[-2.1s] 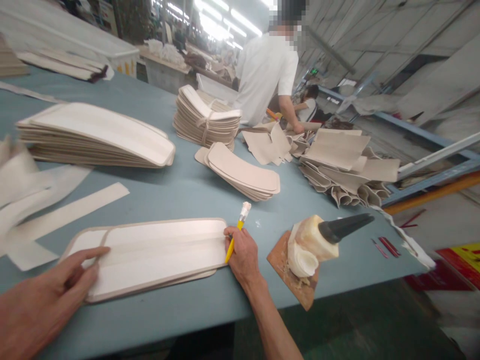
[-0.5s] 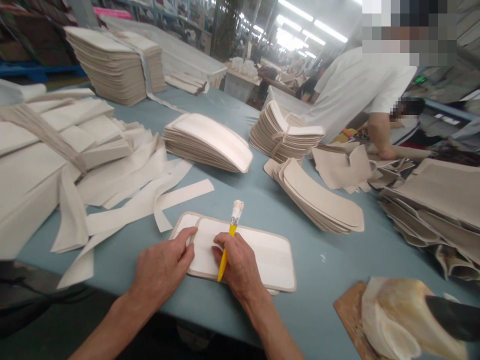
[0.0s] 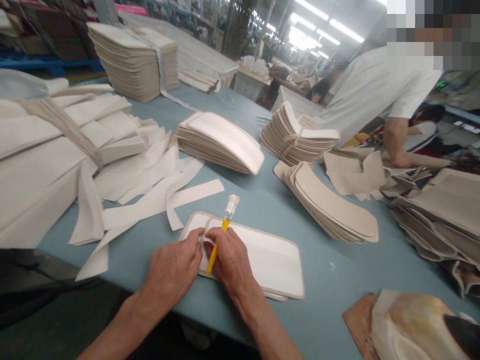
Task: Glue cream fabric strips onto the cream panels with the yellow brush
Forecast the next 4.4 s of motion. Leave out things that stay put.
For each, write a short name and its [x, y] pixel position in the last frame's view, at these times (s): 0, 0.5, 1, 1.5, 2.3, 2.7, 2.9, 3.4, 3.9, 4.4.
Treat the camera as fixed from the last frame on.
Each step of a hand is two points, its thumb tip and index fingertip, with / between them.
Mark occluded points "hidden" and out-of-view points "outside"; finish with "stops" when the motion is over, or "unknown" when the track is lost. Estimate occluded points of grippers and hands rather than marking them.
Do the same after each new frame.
yellow glue brush: [221, 235] [231, 235] [247, 235] [256, 236] [247, 231] [295, 267] [295, 271] [244, 270] [213, 263] [274, 293]
left hand: [194, 244]/[197, 235] [194, 241]/[198, 233] [207, 243]/[214, 233] [211, 292]/[229, 247] [196, 293]/[220, 248] [199, 287]/[218, 246] [199, 288]/[219, 245] [205, 294]/[224, 245] [201, 278]/[221, 249] [198, 286]/[218, 245]
right hand: [213, 242]/[204, 240] [216, 244]/[212, 237] [233, 244]/[231, 236] [244, 239]/[243, 233] [238, 236]/[236, 226] [270, 269]/[283, 254] [270, 276]/[286, 259] [210, 286]/[238, 259] [168, 280]/[208, 244] [247, 292]/[264, 275]

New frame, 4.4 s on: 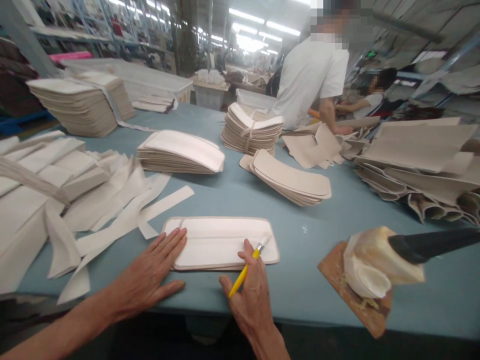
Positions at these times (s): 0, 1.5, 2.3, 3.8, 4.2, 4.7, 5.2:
yellow glue brush: [249, 266] [295, 261] [282, 269] stops
left hand: [183, 282]/[189, 240] [194, 253]/[197, 222] [272, 273]/[277, 243] [275, 253]/[277, 249] [269, 247]/[276, 248] stops
right hand: [227, 273]/[237, 254] [282, 258]/[283, 249] [279, 272]/[273, 260] stops

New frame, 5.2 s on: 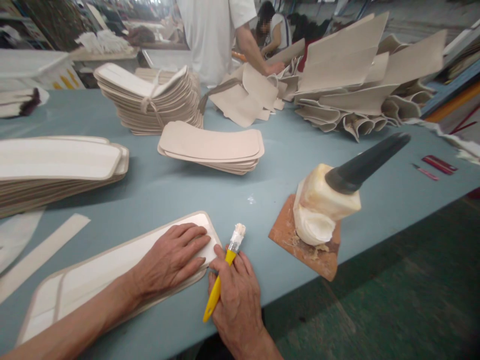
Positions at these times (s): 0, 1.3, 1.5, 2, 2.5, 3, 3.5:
yellow glue brush: [225, 271] [220, 251] stops
left hand: [200, 255]/[212, 245] [201, 259]/[204, 255] [193, 262]/[196, 260] [152, 287]/[168, 276] [109, 310]/[133, 290] [44, 358]/[62, 325] outside/[62, 329]
right hand: [218, 274]/[208, 270] [210, 259]/[204, 256] [209, 261]/[206, 257] [211, 260]/[204, 257] [210, 261]/[208, 259] [207, 265]/[208, 261] [204, 266]/[204, 254]

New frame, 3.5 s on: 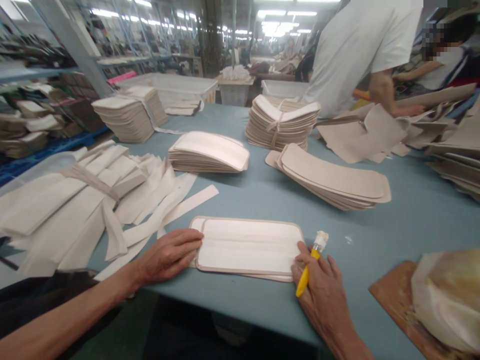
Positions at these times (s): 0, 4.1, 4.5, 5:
left hand: [188, 252]/[203, 247] [245, 249]/[252, 242] [275, 251]/[294, 248] [273, 254]/[289, 247]
right hand: [295, 268]/[293, 257] [306, 266]/[296, 262] [305, 264]/[296, 257] [309, 261]/[298, 257]

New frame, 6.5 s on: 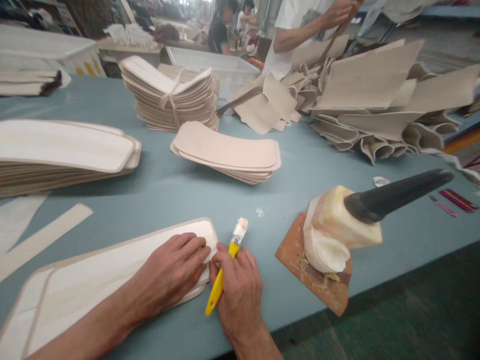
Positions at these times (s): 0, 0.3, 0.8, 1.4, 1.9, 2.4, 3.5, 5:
yellow glue brush: [227, 265] [229, 265] [230, 265] [226, 259] [226, 251] [226, 254] [231, 262] [218, 263]
left hand: [202, 260]/[210, 260] [206, 259]/[220, 258] [200, 259]/[216, 255] [197, 261]/[216, 256] [197, 263]/[211, 261] [196, 264]/[211, 262] [194, 265]/[204, 269] [150, 286]/[174, 277]
right hand: [218, 258]/[213, 260] [218, 259]/[213, 258] [219, 258]/[214, 261] [218, 260]/[210, 251] [219, 257]/[211, 250] [217, 256]/[210, 252] [224, 266]/[211, 265] [219, 277]/[203, 269]

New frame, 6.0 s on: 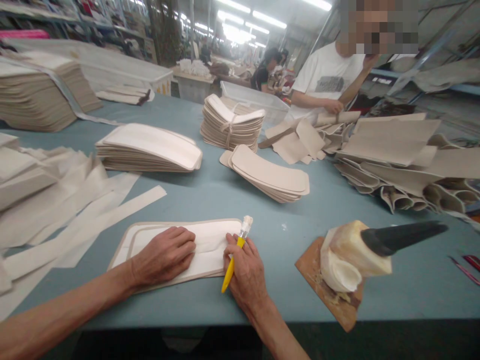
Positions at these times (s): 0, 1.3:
yellow glue brush: [236, 254] [227, 256]
left hand: [191, 250]/[191, 258] [139, 262]/[118, 268]
right hand: [231, 256]/[223, 258] [213, 264]/[211, 259]

